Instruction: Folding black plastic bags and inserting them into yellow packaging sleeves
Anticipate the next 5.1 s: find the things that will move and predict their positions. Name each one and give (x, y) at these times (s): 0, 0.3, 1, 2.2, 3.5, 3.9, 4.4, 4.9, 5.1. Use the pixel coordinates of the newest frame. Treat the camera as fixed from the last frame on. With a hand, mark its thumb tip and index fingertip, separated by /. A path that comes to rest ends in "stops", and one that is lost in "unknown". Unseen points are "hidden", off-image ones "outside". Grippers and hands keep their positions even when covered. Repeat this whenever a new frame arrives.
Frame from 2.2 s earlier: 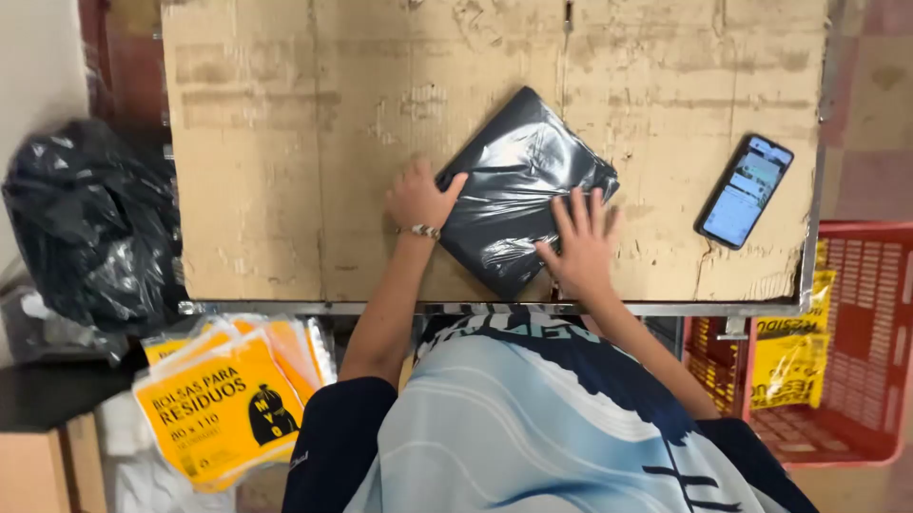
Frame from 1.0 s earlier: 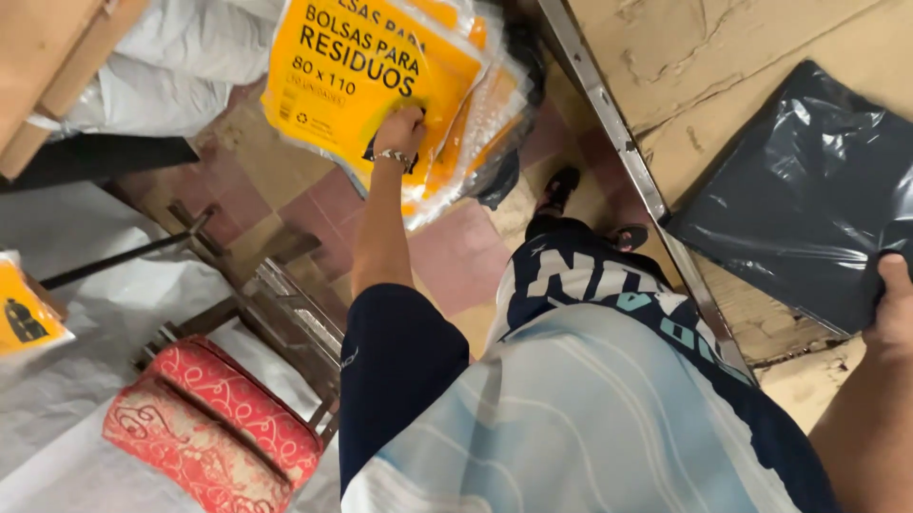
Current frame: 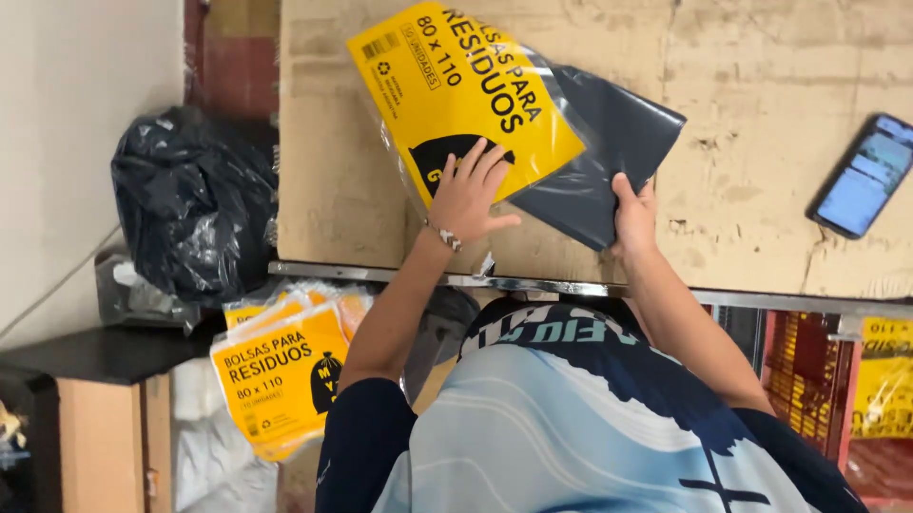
folded black plastic bags: (599, 150) (680, 143) (637, 255) (573, 203) (580, 237) hidden hidden hidden hidden
yellow packaging sleeve: (459, 103) (508, 91) (504, 85) (490, 65) (561, 133) (589, 147) (769, 313) outside outside
left hand: (525, 219)/(505, 168) (506, 178)/(507, 180) (547, 155)/(541, 153) (469, 180)/(461, 157) (507, 227)/(524, 203) (565, 268)/(580, 269) (614, 277)/(625, 283) (705, 268)/(709, 275) (727, 255)/(725, 261)
right hand: (621, 169)/(625, 166) (704, 182)/(712, 180) (707, 269)/(709, 262) (594, 285)/(588, 285) (656, 203)/(653, 219) (606, 231)/(558, 258) (826, 351)/(825, 320) outside outside

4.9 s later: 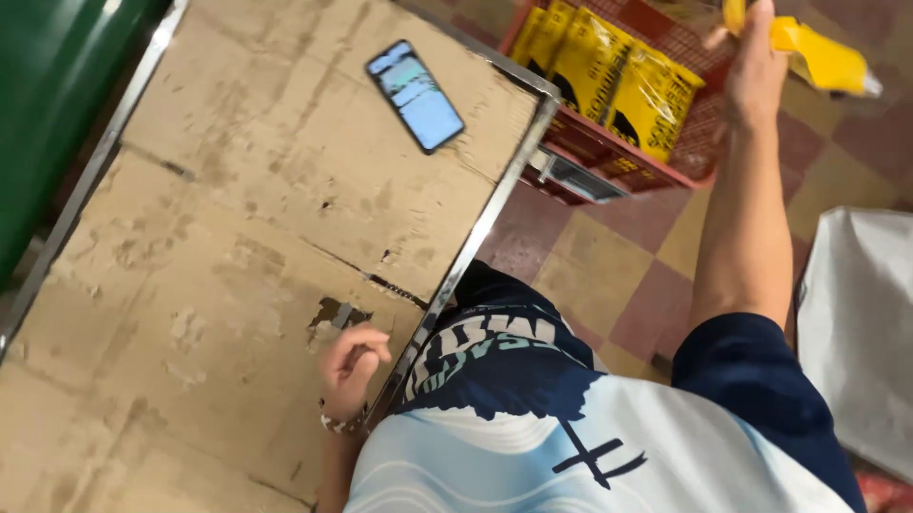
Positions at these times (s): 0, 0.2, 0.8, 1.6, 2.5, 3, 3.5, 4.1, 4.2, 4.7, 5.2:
yellow packaging sleeve: (806, 50) outside (575, 63) stops
folded black plastic bags: hidden hidden hidden hidden (118, 321) (118, 327) (98, 356) (110, 428) (118, 418) (120, 414) (101, 504)
left hand: (373, 350)/(385, 340) (370, 327)/(382, 318) (168, 284)/(191, 283) outside/(44, 272) (156, 478)/(146, 449) (136, 509)/(122, 464) outside outside outside outside unknown
right hand: (769, 4)/(717, 40) outside (447, 119)/(452, 84) (410, 137)/(410, 96) (416, 137)/(420, 89) (419, 143)/(421, 96) (368, 185)/(375, 149) (410, 136)/(429, 85) (414, 142)/(428, 91) (407, 151)/(413, 99) (293, 431)/(271, 413)

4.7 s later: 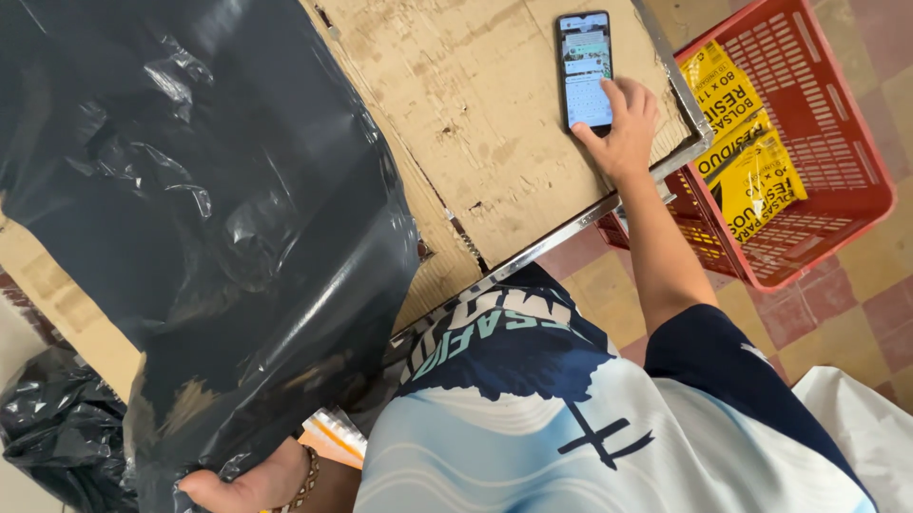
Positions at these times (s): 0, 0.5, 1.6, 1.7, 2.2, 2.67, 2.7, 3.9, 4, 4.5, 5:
folded black plastic bags: (214, 235) (189, 313) (229, 175) (233, 172) (230, 132) (275, 174) (280, 178) (272, 185) (272, 184) (315, 221) (320, 213)
right hand: (573, 125)/(600, 79) (391, 336)/(359, 306) (382, 153)/(399, 139) (345, 117)/(370, 103) (352, 13)/(364, 15) (483, 195)/(492, 191) (485, 198)/(496, 192) outside outside (386, 44)/(358, 60) (331, 46)/(329, 29)

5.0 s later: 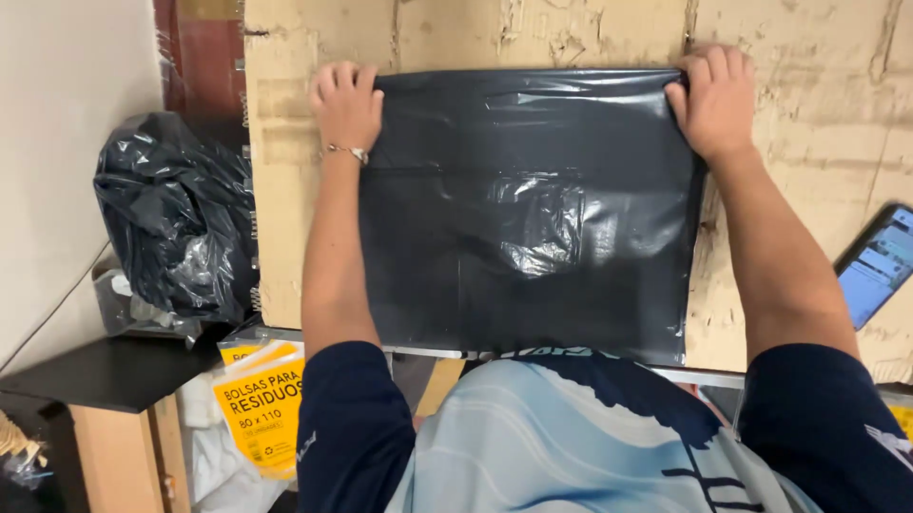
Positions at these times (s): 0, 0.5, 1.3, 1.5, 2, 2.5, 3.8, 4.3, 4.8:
folded black plastic bags: (528, 211) (494, 200) (505, 228) (501, 229) (505, 216) (525, 237) (576, 239) stops
left hand: (378, 93)/(371, 72) (314, 62)/(315, 56) (455, 267)/(454, 236) (464, 268)/(443, 226) (427, 194)/(396, 149) (450, 321)/(441, 315) (555, 177)/(545, 171) (559, 177)/(545, 180) (562, 178)/(550, 178)
right hand: (669, 83)/(681, 65) (666, 66)/(668, 39) (538, 294)/(551, 253) (527, 274)/(551, 221) (578, 196)/(617, 148) (460, 318)/(456, 295) (858, 357)/(885, 342) (855, 337)/(903, 312) (866, 325)/(912, 297)

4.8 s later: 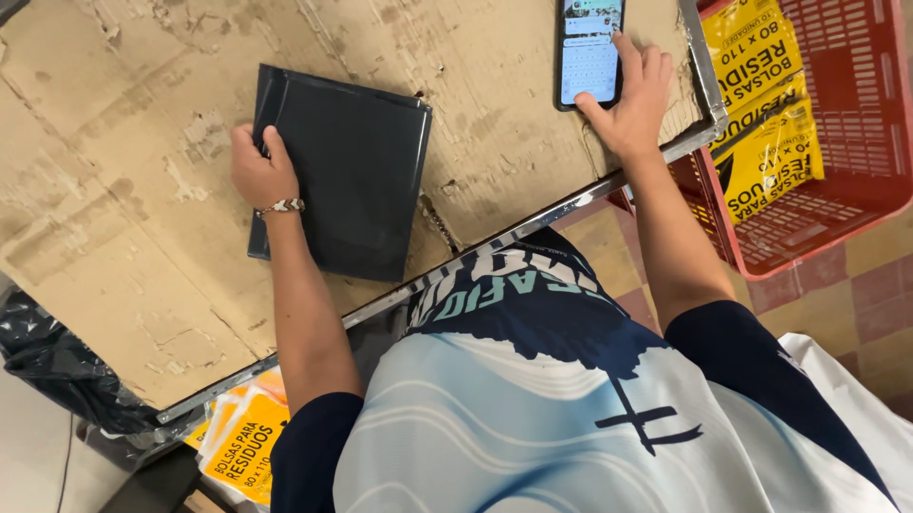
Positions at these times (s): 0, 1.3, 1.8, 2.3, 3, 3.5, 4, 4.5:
yellow packaging sleeve: (250, 445) (247, 464) (262, 448) (214, 501) outside (107, 127) (192, 72) (195, 57)
folded black plastic bags: (342, 171) (319, 189) (321, 195) (323, 202) (395, 213) (424, 227) (379, 167) (318, 218)
left hand: (265, 128)/(260, 135) (294, 424)/(293, 413) (291, 416)/(299, 412) outside (11, 473)/outside (187, 164)/(162, 153) (234, 190)/(170, 172) (233, 224)/(238, 223)
right hand: (577, 96)/(616, 37) (336, 158)/(335, 140) unknown

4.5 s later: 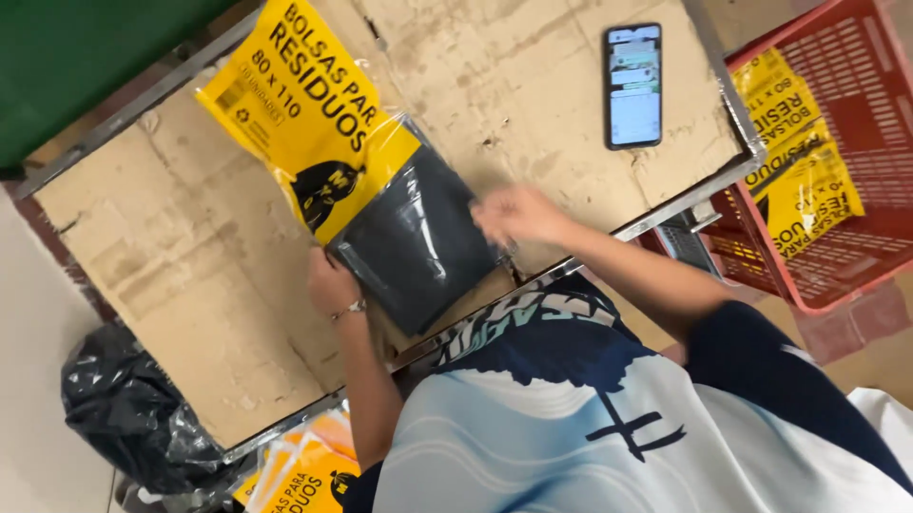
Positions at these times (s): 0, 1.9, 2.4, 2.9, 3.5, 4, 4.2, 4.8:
yellow packaging sleeve: (307, 121) outside (784, 105) stops
loose black plastic bags: hidden (204, 53) (239, 132) (262, 160) (266, 163) stops
left hand: (325, 254)/(328, 254) (244, 154)/(273, 137) (270, 199)/(280, 212) (288, 250)/(293, 235) stops
right hand: (473, 217)/(486, 234) outside (681, 149)/(693, 132) (622, 144)/(639, 114) (609, 138)/(626, 102) (634, 144)/(660, 111) stops

